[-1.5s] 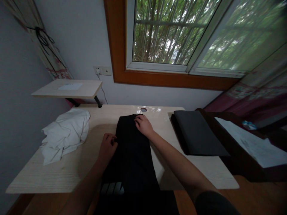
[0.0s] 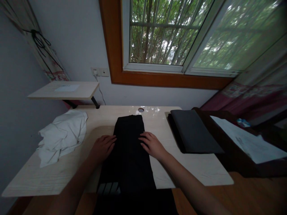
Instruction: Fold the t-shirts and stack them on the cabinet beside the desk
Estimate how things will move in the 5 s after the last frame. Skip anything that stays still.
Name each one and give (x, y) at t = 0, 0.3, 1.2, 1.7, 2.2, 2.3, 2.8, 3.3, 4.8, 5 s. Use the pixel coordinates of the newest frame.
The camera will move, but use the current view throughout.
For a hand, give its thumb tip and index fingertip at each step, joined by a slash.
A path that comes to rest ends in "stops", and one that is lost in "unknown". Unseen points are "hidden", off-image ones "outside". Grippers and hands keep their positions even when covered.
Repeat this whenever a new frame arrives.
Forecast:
black t-shirt: (128, 154) (128, 153) (128, 148) (129, 149) (130, 147) (131, 148) (131, 150) (131, 148) (130, 141) (131, 141)
left hand: (114, 145)/(117, 139) (113, 141)/(117, 136) (116, 124)/(119, 121) (115, 136)/(118, 131) (117, 128)/(120, 124) (116, 126)/(120, 122) (115, 133)/(120, 131) (118, 132)/(118, 127) (120, 127)/(119, 120) (119, 132)/(118, 124)
right hand: (142, 144)/(139, 138) (143, 141)/(139, 136) (140, 124)/(137, 119) (145, 142)/(141, 136) (145, 133)/(142, 128) (145, 131)/(142, 126) (138, 146)/(138, 143) (130, 169)/(126, 162) (143, 134)/(140, 132) (145, 143)/(142, 138)

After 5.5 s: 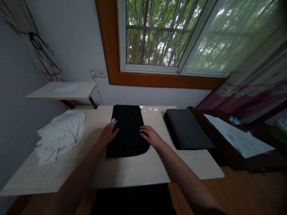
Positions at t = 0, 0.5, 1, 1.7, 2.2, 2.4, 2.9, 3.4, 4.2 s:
black t-shirt: (128, 132) (128, 132) (129, 132) (128, 133) (127, 134) (127, 134) (128, 145) (129, 148) (129, 149)
left hand: (118, 129)/(118, 122) (120, 142)/(120, 130) (116, 141)/(117, 130) (110, 146)/(114, 141) (111, 146)/(113, 144) (112, 140)/(113, 139) (112, 151)/(109, 157) (113, 146)/(116, 147) (114, 144)/(116, 138)
right hand: (141, 134)/(139, 132) (148, 147)/(147, 145) (153, 150)/(150, 146) (152, 156)/(146, 155) (148, 146)/(144, 146) (145, 143)/(143, 142) (145, 153)/(154, 158) (146, 140)/(145, 142) (132, 129)/(132, 130)

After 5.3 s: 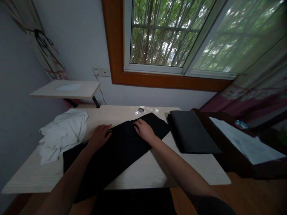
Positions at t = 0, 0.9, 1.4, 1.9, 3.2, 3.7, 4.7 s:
black t-shirt: (116, 152) (115, 153) (114, 152) (113, 150) (114, 149) (116, 150) (128, 150)
left hand: (111, 133)/(111, 126) (96, 142)/(92, 143) (92, 138)/(89, 139) (90, 136)/(89, 137) (100, 138)/(104, 129) (104, 141)/(109, 135) (117, 147)/(124, 140)
right hand: (135, 127)/(133, 124) (133, 124)/(134, 123) (132, 120)/(133, 119) (135, 117)/(135, 115) (153, 130)/(152, 130) (155, 134)/(156, 128) (149, 130)/(150, 124)

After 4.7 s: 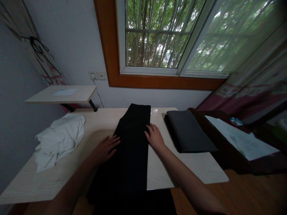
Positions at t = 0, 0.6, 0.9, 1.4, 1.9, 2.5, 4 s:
black t-shirt: (126, 152) (131, 152) (132, 151) (132, 151) (128, 146) (127, 137) (128, 139)
left hand: (115, 150)/(121, 142) (114, 151)/(121, 145) (114, 148)/(120, 141) (114, 147)/(118, 141) (113, 142)/(117, 134) (113, 136)/(113, 128) (110, 157)/(108, 144)
right hand: (146, 131)/(147, 125) (143, 125)/(141, 120) (141, 122)/(138, 117) (142, 131)/(140, 125) (145, 140)/(140, 135) (142, 134)/(139, 129) (140, 166)/(138, 160)

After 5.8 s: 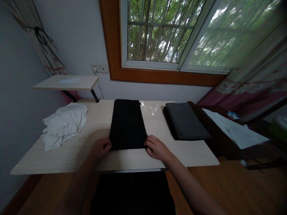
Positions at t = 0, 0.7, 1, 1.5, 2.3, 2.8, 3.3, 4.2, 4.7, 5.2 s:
left hand: (108, 145)/(110, 148) (112, 142)/(115, 143) (113, 141)/(112, 147) (106, 147)/(112, 146) (103, 149)/(109, 150) (106, 142)/(112, 141) (107, 151)/(112, 145) (110, 146)/(115, 140) (111, 141)/(118, 140) (106, 144)/(112, 142)
right hand: (149, 147)/(143, 146) (148, 142)/(145, 142) (147, 144)/(145, 145) (149, 146)/(144, 145) (149, 143)/(144, 144) (147, 143)/(145, 141) (147, 141)/(147, 142) (149, 136)/(150, 138) (150, 135)/(150, 137) (153, 140)/(153, 141)

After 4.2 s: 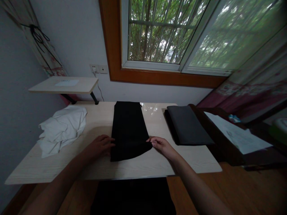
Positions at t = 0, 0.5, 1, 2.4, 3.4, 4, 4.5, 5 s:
black t-shirt: (130, 132) (130, 132) (129, 133) (126, 144) (129, 148) (129, 143) (129, 146) (129, 144)
left hand: (110, 152)/(115, 146) (112, 147)/(118, 145) (106, 150)/(113, 149) (115, 134)/(112, 126) (115, 134)/(112, 125) (117, 125)/(111, 118) (118, 126)/(116, 115) (117, 125)/(115, 116)
right hand: (151, 143)/(152, 145) (152, 142)/(152, 144) (156, 148)/(155, 149) (141, 139)/(139, 131) (144, 136)/(142, 137) (142, 126)/(141, 120) (146, 125)/(143, 127) (144, 123)/(143, 119)

